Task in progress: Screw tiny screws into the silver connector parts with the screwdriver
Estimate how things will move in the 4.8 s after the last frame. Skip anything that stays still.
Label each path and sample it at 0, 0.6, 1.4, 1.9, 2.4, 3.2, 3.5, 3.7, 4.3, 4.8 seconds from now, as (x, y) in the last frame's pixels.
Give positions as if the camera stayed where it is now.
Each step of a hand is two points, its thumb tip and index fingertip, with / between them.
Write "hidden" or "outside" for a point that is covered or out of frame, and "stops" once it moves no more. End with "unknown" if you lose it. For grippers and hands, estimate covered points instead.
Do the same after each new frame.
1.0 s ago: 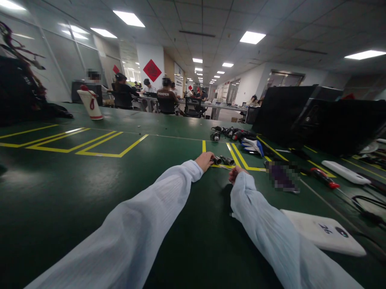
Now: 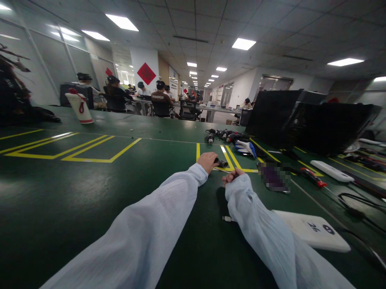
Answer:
purple-handled screwdriver: (222, 177) (214, 187) (198, 197) (195, 206) (197, 205) (198, 203) (200, 200) (200, 199) (199, 208) (195, 212)
silver and black connector: (217, 161) (166, 210) (162, 209) (160, 208) (159, 208) (157, 209) (159, 195) (162, 194) (164, 200) (166, 202)
left hand: (218, 164)/(217, 158) (174, 217)/(174, 207) (171, 238)/(171, 215) (168, 210)/(166, 207) (157, 233)/(170, 221) (155, 214)/(170, 206) (161, 203)/(168, 189) (164, 204)/(169, 187) (170, 208)/(172, 193) (172, 202)/(172, 195)

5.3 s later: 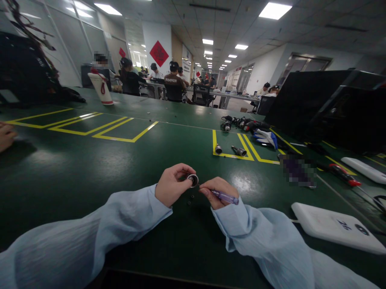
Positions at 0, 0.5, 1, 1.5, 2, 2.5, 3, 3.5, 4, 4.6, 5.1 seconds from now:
purple-handled screwdriver: (220, 194) (220, 195) (220, 192) (222, 187) (223, 188) (218, 196) (217, 196) (218, 196) (218, 195) (221, 189) (224, 189)
right hand: (202, 189)/(199, 192) (203, 189)/(199, 192) (202, 187)/(200, 192) (204, 183)/(201, 185) (206, 183)/(203, 185) (201, 190)/(198, 191) (200, 189)/(197, 192) (201, 189)/(197, 191) (201, 189)/(197, 191) (205, 184)/(201, 189) (205, 185)/(202, 188)

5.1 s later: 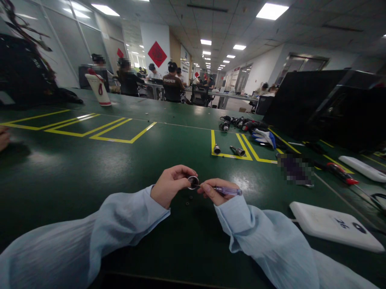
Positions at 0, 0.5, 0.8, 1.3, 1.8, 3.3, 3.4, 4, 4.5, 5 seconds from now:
purple-handled screwdriver: (221, 189) (222, 180) (225, 183) (216, 197) (212, 208) (222, 178) (223, 182) (216, 193) (217, 184) (210, 192)
silver and black connector: (193, 182) (195, 185) (193, 183) (191, 183) (190, 183) (188, 171) (189, 173) (190, 179) (185, 171) (183, 170)
left hand: (194, 184)/(196, 175) (196, 188)/(200, 180) (196, 184)/(198, 176) (194, 183)/(195, 178) (194, 183)/(195, 176) (187, 173)/(191, 164) (190, 175)/(192, 166) (193, 179)/(196, 172) (187, 172)/(190, 165) (183, 169)/(187, 163)
right hand: (202, 185)/(200, 189) (206, 179)/(204, 183) (206, 179)/(204, 183) (199, 191)/(196, 194) (198, 194)/(193, 198) (209, 174)/(205, 176) (207, 176)/(203, 177) (199, 185)/(194, 186) (201, 186)/(199, 193) (195, 194)/(194, 200)

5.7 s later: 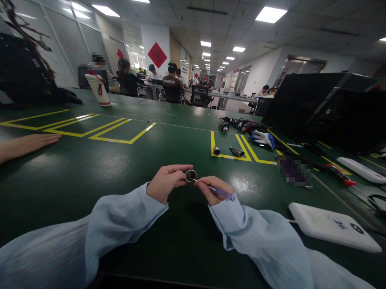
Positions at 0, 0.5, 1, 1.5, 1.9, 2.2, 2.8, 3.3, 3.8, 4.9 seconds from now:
purple-handled screwdriver: (216, 191) (208, 198) (197, 174) (193, 155) (193, 157) (192, 157) (192, 158) (189, 163) (191, 159) (189, 158)
silver and black connector: (190, 175) (188, 179) (175, 159) (170, 152) (171, 149) (174, 151) (173, 151) (175, 155) (175, 154) (173, 153)
left hand: (188, 175)/(194, 167) (192, 180)/(192, 170) (179, 159)/(178, 154) (175, 150)/(173, 147) (173, 147)/(173, 145) (179, 156)/(179, 145) (181, 157)/(177, 154) (180, 158)/(177, 158) (180, 157)/(177, 157) (180, 155)/(176, 155)
right hand: (200, 183)/(194, 185) (194, 190)/(187, 192) (185, 168)/(181, 169) (183, 151)/(183, 153) (184, 152)/(182, 154) (187, 153)/(185, 153) (187, 155)/(189, 157) (179, 161)/(180, 161) (182, 158)/(183, 159) (186, 155)/(184, 157)

